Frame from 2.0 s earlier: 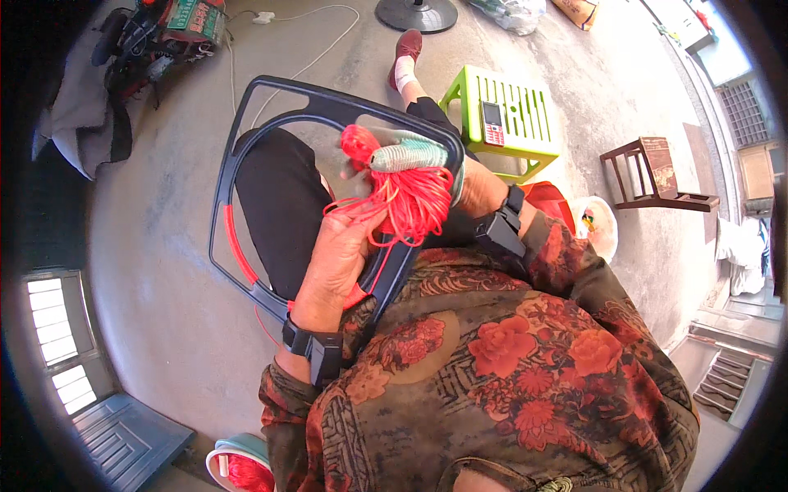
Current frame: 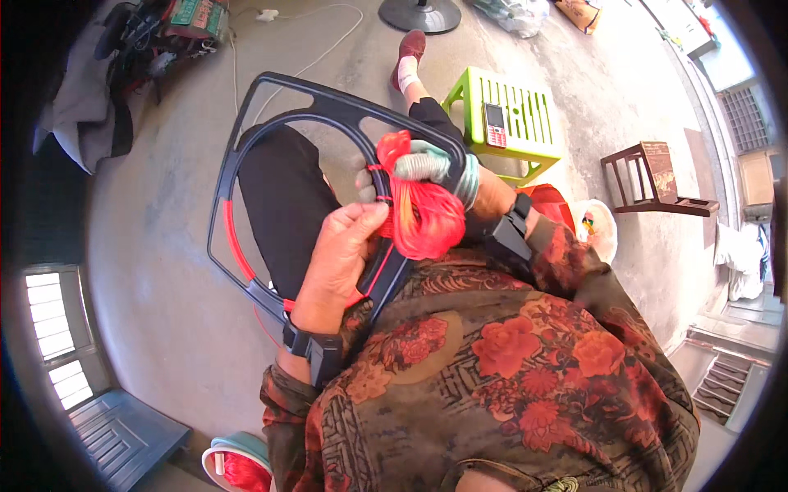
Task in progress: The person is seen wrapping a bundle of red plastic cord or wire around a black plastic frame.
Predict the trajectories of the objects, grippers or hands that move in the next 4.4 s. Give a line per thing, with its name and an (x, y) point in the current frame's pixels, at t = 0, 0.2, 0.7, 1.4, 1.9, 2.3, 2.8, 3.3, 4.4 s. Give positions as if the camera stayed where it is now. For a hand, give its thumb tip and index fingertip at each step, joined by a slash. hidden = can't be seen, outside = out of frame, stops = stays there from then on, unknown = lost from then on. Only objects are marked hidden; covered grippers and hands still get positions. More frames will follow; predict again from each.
black plastic frame: (346, 123) (339, 128) (348, 132) (344, 134) (340, 134) (348, 135) (350, 133) (367, 115) (370, 109)
bundle of red plastic cord: (419, 207) (402, 198) (400, 207) (452, 204) (491, 214) (489, 261) (512, 235) (532, 187) (426, 178)
left hand: (379, 209)/(394, 208) (372, 203)/(387, 209) (375, 204)/(387, 211) (371, 202)/(376, 205) (368, 201)/(384, 203) (377, 204)/(389, 213) (376, 198)/(389, 209) (391, 186)/(409, 198) (408, 202)/(420, 213)
right hand: (394, 158)/(370, 159) (446, 128)/(419, 135) (390, 196)/(379, 191) (475, 201)/(457, 188) (499, 228)/(475, 186) (523, 271)/(466, 214) (505, 243)/(493, 211) (543, 160)/(535, 143) (428, 156)/(411, 147)

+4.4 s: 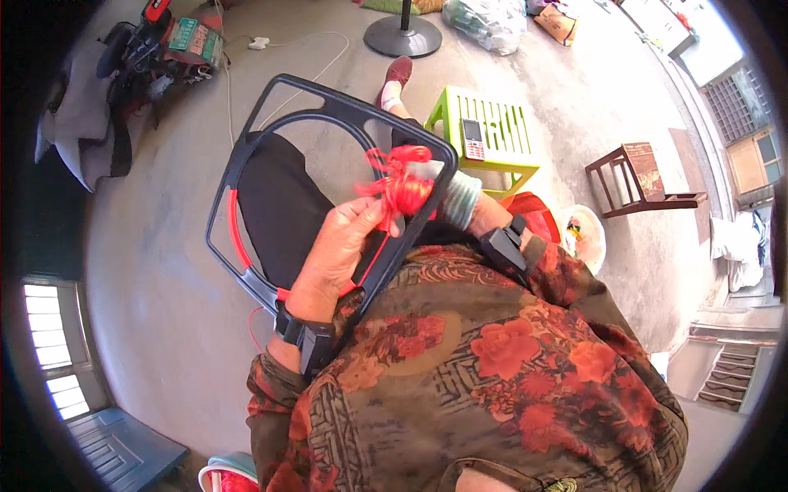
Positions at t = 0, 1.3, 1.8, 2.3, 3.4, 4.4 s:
black plastic frame: (350, 123) (367, 126) (360, 124) (351, 127) (347, 128) (361, 124)
bundle of red plastic cord: (404, 184) (359, 174) (416, 227) (434, 215) (565, 202) (431, 223)
left hand: (386, 204)/(398, 214) (400, 215)/(411, 231) (396, 222)/(407, 224) (394, 216)/(403, 230) (373, 199)/(382, 209) (396, 226)/(405, 220)
right hand: (404, 164)/(390, 158) (402, 145)/(393, 136) (413, 171)/(363, 168) (419, 191)/(405, 187) (570, 166)/(556, 170) (410, 173)/(387, 134)

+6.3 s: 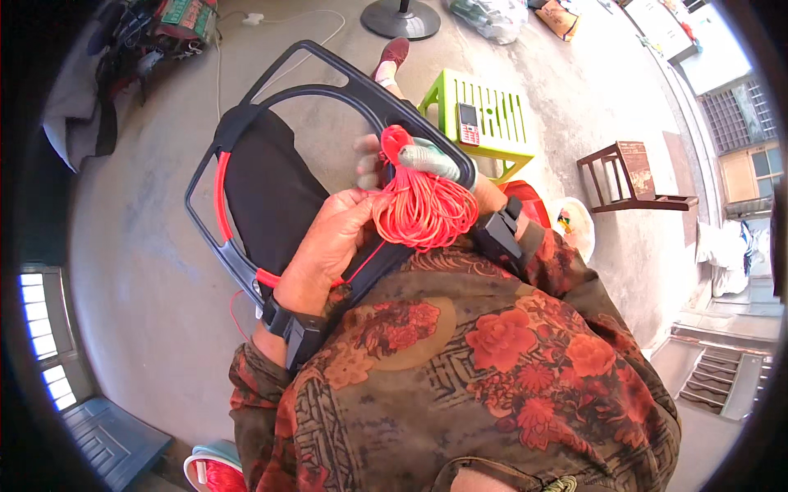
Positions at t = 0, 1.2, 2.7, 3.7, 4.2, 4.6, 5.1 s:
bundle of red plastic cord: (420, 199) (348, 163) (474, 167) (418, 185) (499, 194) (535, 157) (461, 141)
left hand: (384, 194)/(399, 196) (393, 196)/(395, 202) (380, 183)/(385, 194) (382, 191)/(391, 200) (375, 180)/(380, 184) (369, 173)/(378, 181) (365, 172)/(379, 183)
right hand: (413, 147)/(371, 143) (412, 117)/(391, 122) (464, 134)/(474, 126) (413, 172)/(399, 145) (517, 178)/(494, 162) (557, 137)/(543, 137) (461, 126)/(467, 117)

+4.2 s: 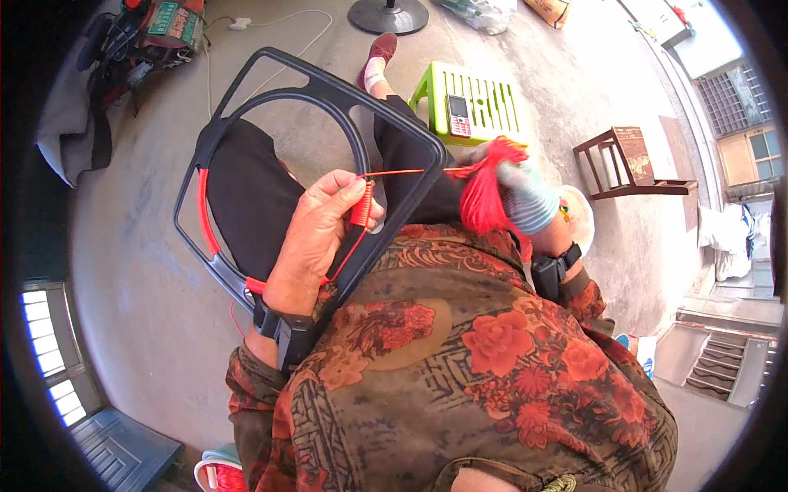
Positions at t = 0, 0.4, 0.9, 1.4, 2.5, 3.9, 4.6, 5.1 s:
bundle of red plastic cord: (486, 187) (527, 146) (447, 134) (316, 176) (566, 188) (370, 184) (394, 176) (401, 174)
left hand: (357, 181)/(363, 185) (350, 175)/(361, 182) (346, 174)/(362, 184) (363, 187)/(381, 193) (343, 175)/(358, 186) (357, 184)/(375, 191) (354, 181)/(368, 191) (352, 181)/(364, 192)
right hand: (505, 170)/(480, 154) (548, 124)/(534, 124) (446, 119)/(452, 109) (379, 108)/(356, 129) (580, 154)/(566, 151) (368, 119)/(346, 125) (418, 158)/(403, 153) (430, 172)/(421, 168)

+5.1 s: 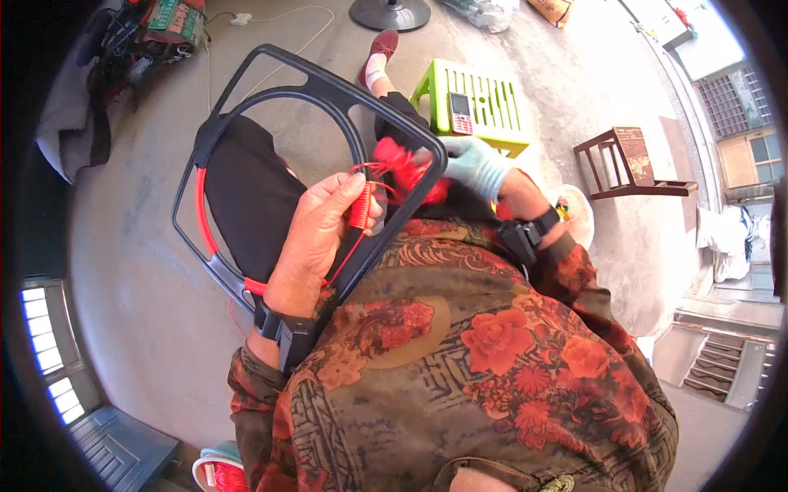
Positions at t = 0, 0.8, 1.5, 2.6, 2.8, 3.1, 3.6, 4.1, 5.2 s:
black plastic frame: (326, 102) (319, 105) (317, 105) (340, 103) (346, 104) (341, 100) (328, 100) (322, 99) (337, 102)
bundle of red plastic cord: (404, 170) (445, 147) (457, 139) (382, 128) (329, 171) (384, 194) (444, 166) (517, 180) (400, 190)
left hand: (357, 176)/(368, 187) (349, 175)/(361, 183) (352, 176)/(368, 173) (370, 184)/(387, 195) (369, 189)/(390, 203) (352, 184)/(364, 174) (360, 176)/(367, 192) (348, 166)/(361, 180) (363, 183)/(373, 186)
right hand: (433, 168)/(424, 164) (438, 140)/(446, 140) (443, 131)/(446, 132) (398, 109)/(408, 100) (375, 126)/(358, 130) (390, 124)/(334, 139) (468, 135)/(448, 133) (526, 133)/(509, 139) (394, 162)/(380, 139)

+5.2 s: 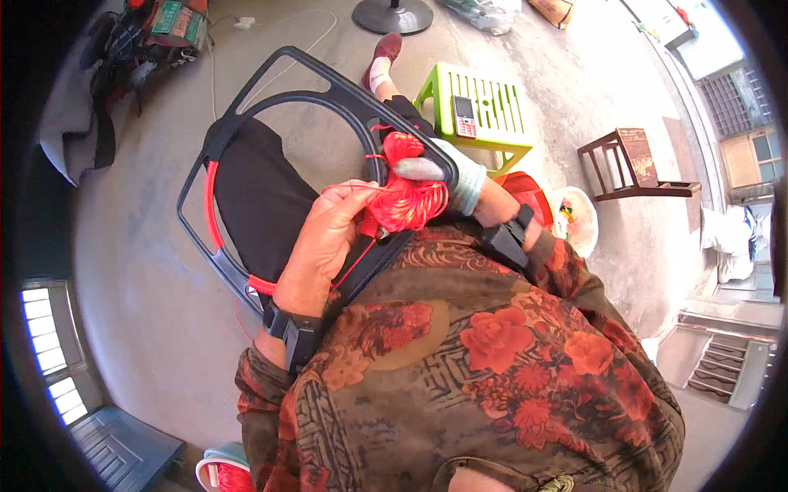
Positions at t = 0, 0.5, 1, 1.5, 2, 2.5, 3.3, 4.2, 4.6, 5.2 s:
bundle of red plastic cord: (405, 193) (402, 197) (479, 182) (470, 162) (442, 132) (417, 188) (409, 196) (515, 189) (437, 126) (419, 186)
left hand: (368, 187)/(379, 189) (370, 180)/(377, 192) (364, 177)/(373, 188) (357, 172)/(367, 175) (361, 176)/(368, 186) (374, 189)/(387, 196) (374, 190)/(383, 201) (364, 169)/(380, 178) (370, 179)/(376, 192) (374, 188)/(389, 197)
right hand: (399, 166)/(386, 142) (379, 173)/(363, 188) (461, 145)/(459, 149) (464, 159)/(468, 157) (431, 126)/(443, 114) (399, 98)/(351, 131) (404, 175)/(405, 159) (523, 144)/(501, 149) (439, 117)/(451, 108) (412, 94)/(365, 116)

